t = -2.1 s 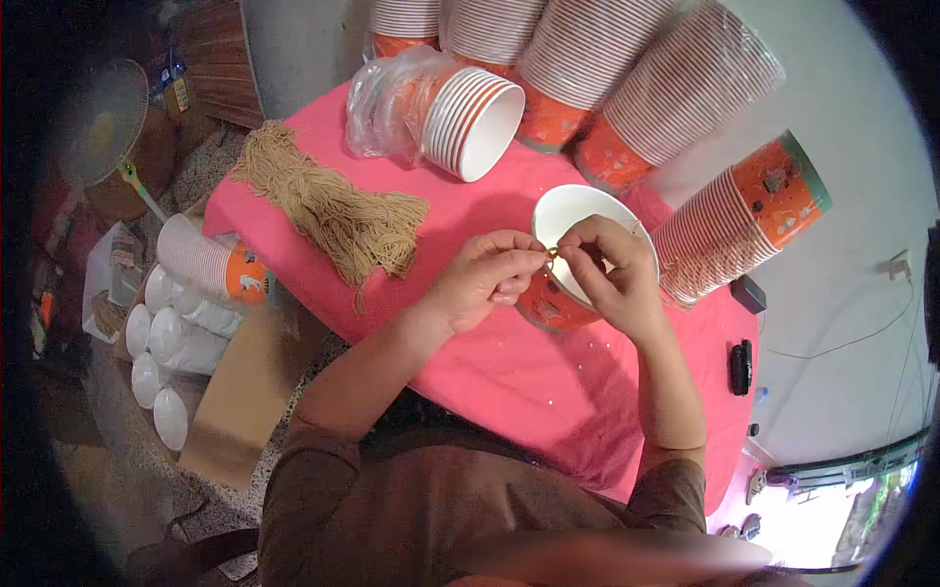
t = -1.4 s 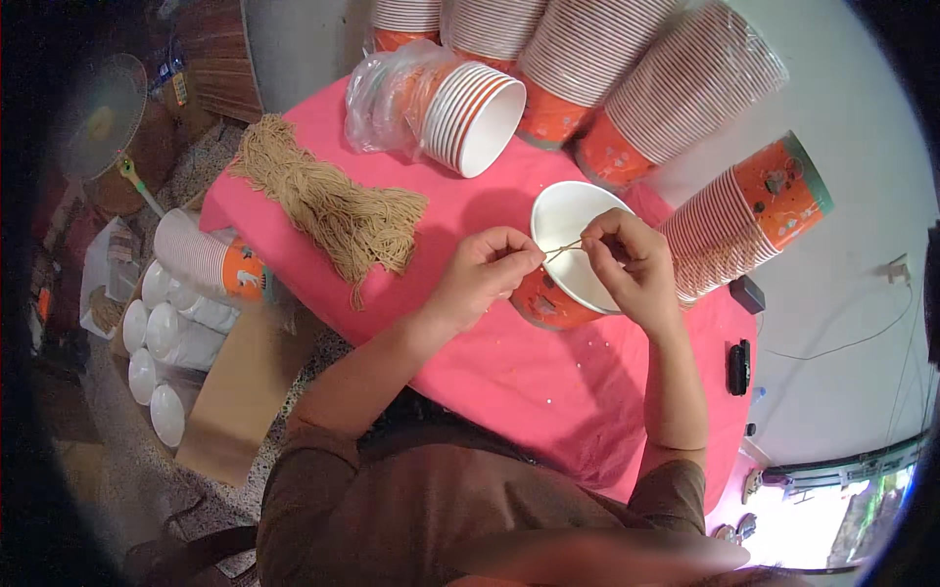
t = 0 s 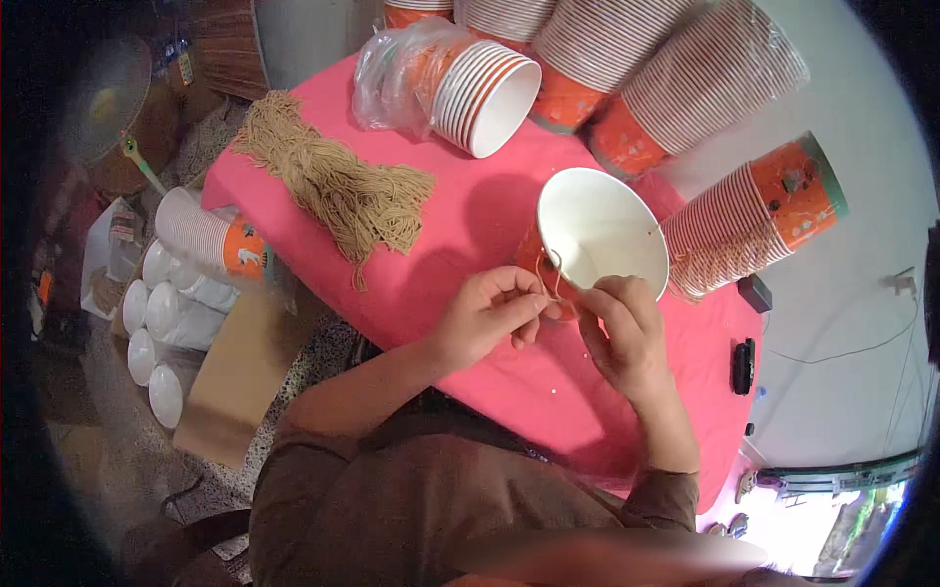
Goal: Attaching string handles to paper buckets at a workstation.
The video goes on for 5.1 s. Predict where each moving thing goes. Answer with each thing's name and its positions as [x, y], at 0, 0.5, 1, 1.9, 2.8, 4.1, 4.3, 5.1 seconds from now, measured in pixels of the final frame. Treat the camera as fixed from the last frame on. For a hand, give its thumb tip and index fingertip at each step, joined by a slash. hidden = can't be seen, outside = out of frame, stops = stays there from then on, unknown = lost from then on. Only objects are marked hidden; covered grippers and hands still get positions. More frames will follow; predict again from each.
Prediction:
orange paper bucket: [592, 245] [592, 245] [592, 245] [592, 245] [629, 275] [752, 264] [858, 195] [805, 186]
tan twine string: [549, 276] [553, 278] [553, 276] [555, 301] [575, 293] hidden hidden [806, 217]
left hand: [536, 295]/[546, 303] [549, 298]/[555, 312] [545, 300]/[546, 300] [545, 248]/[538, 257] [552, 239]/[558, 237] [547, 215]/[557, 203] [534, 232]/[540, 229] [524, 252]/[528, 247]
right hand: [578, 326]/[584, 295] [570, 332]/[576, 307] [570, 331]/[570, 306] [567, 351]/[580, 327] [588, 359]/[586, 331] [827, 289]/[832, 258] unknown

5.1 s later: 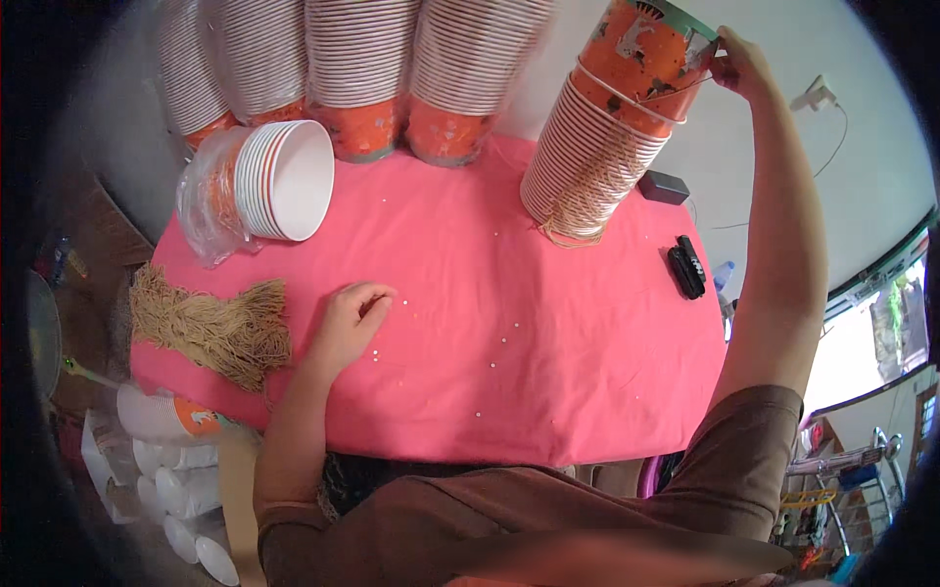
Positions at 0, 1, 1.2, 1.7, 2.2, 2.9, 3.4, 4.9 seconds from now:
orange paper bucket: [298, 181] [298, 181] [298, 181] [298, 181] [298, 181] [310, 183] [416, 258] [442, 264]
tan twine string: [661, 94] [660, 102] [659, 106] [628, 137] [628, 137] [628, 137] hidden hidden
left hand: [388, 301]/[391, 294] [390, 304]/[392, 297] [390, 304]/[393, 296] [391, 308]/[396, 299] [311, 266]/[305, 245] [284, 239]/[258, 221] [270, 250]/[264, 233] [417, 359]/[407, 344]
right hand: [717, 22]/[709, 39] [711, 33]/[700, 61] [709, 37]/[698, 63] [670, 161]/[660, 171] [389, 264]/[387, 229] [298, 249]/[305, 244] [438, 303]/[424, 288] [478, 323]/[469, 311]

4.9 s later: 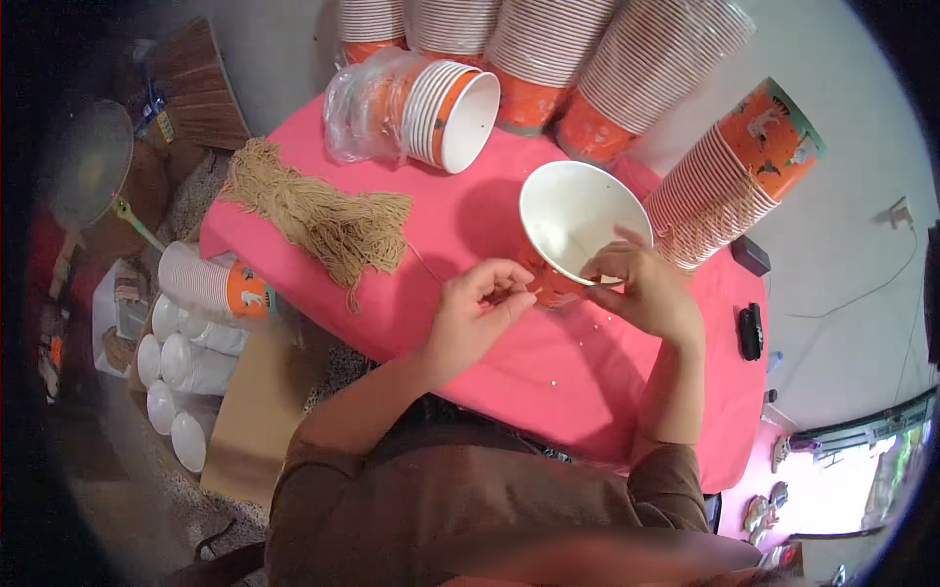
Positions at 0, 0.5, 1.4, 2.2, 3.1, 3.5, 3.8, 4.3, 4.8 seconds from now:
tan twine string: [438, 279] [438, 283] [574, 255] [513, 259] [574, 276] [559, 262] [567, 316] [526, 332] [535, 327]
left hand: [531, 306]/[528, 290] [532, 282]/[516, 269] [485, 283]/[490, 271] [480, 267]/[489, 257] [532, 261]/[537, 259] [532, 259]/[537, 259] [516, 282]/[521, 276] [523, 285]/[530, 280] [522, 270]/[516, 266]
right hand: [594, 294]/[591, 281] [572, 273]/[565, 265] [716, 228]/[719, 219] [589, 288]/[579, 282] [586, 233]/[584, 223] [574, 274]/[578, 255] [567, 286]/[575, 273] [535, 277]/[543, 267] [532, 266]/[547, 267]

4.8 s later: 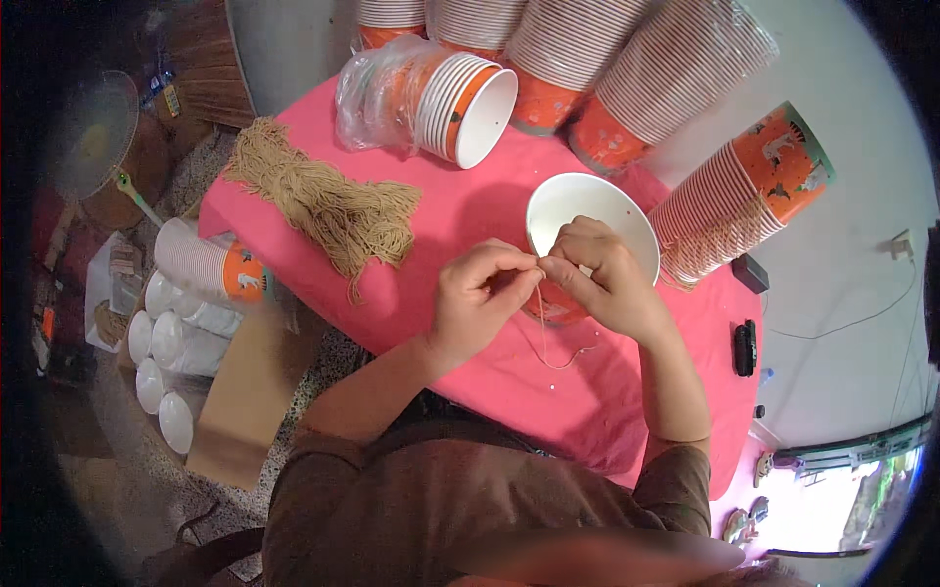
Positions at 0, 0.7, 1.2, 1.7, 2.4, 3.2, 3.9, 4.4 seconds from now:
left hand: [535, 274]/[530, 269] [527, 270]/[537, 277] [537, 270]/[545, 267] [540, 268]/[550, 270] [544, 287]/[546, 279] [537, 288]/[543, 281] [539, 297]/[545, 285] [542, 295]/[546, 287]
right hand: [546, 271]/[560, 273] [556, 288]/[566, 271] [572, 276]/[573, 265] [593, 265]/[595, 263] [605, 291]/[611, 279] [593, 297]/[598, 283] [575, 308]/[586, 301] [573, 326]/[579, 318]

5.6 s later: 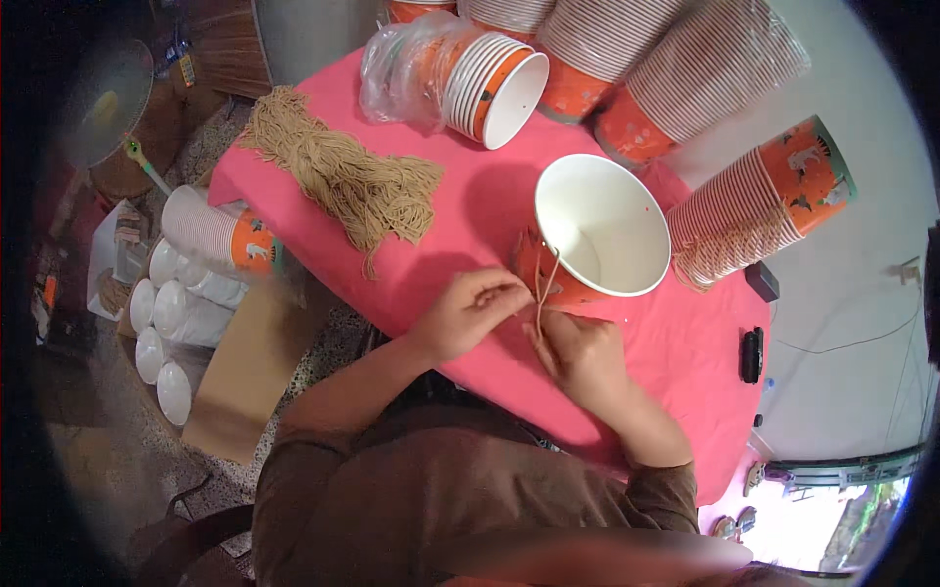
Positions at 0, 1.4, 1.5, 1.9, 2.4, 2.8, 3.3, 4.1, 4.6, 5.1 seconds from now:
orange paper bucket: [595, 235] [595, 235] [595, 235] [595, 235] [595, 235] [623, 214] [644, 237] [631, 234] [631, 234] [617, 214]
tan twine string: [543, 291] [511, 321] [509, 323] [501, 327] [576, 369] [674, 183] [694, 213] [613, 201] [610, 226] [604, 216]
left hand: [521, 294]/[524, 290] [548, 250]/[546, 262] [546, 254]/[545, 267] [550, 239]/[550, 249] [524, 228]/[528, 220] [565, 235]/[565, 216] [600, 262]/[617, 242] [597, 273]/[598, 273] [584, 268]/[589, 253] [592, 262]/[602, 247]
right hand: [534, 330]/[554, 336] [500, 393]/[506, 385] [501, 393]/[507, 385] [481, 402]/[482, 389] [623, 345]/[612, 347] [776, 241]/[758, 230] [726, 251]/[703, 248] [616, 297]/[626, 224] [662, 261]/[660, 257] [643, 259]/[640, 258]

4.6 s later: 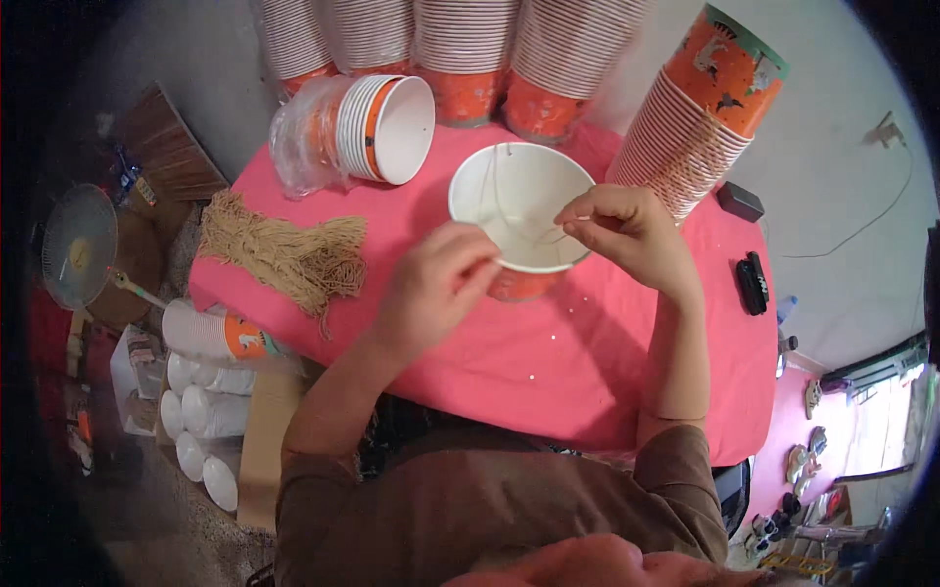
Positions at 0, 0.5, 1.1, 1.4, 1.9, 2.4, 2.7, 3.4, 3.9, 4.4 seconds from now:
orange paper bucket: [521, 219] [511, 202] [538, 207] [540, 214] [545, 216] [546, 219] [548, 215] [523, 222] stops
tan twine string: [504, 217] [500, 208] [525, 218] [518, 204] [522, 203] [554, 207] [550, 198] [519, 223] [503, 205] [505, 234]
left hand: [492, 268]/[491, 252] [503, 258]/[507, 240] [481, 301]/[493, 279] [471, 316]/[488, 292] [478, 318]/[495, 297] [485, 268]/[484, 238] [506, 279]/[497, 271] [502, 241]/[510, 236] [489, 224]/[502, 233] [486, 243]/[496, 242]
right hand: [573, 230]/[570, 227] [556, 235]/[554, 234] [548, 264]/[542, 260] [539, 289]/[540, 284] [536, 292]/[536, 283] [523, 271]/[520, 269] [526, 263]/[527, 261] [525, 240]/[521, 229] stops

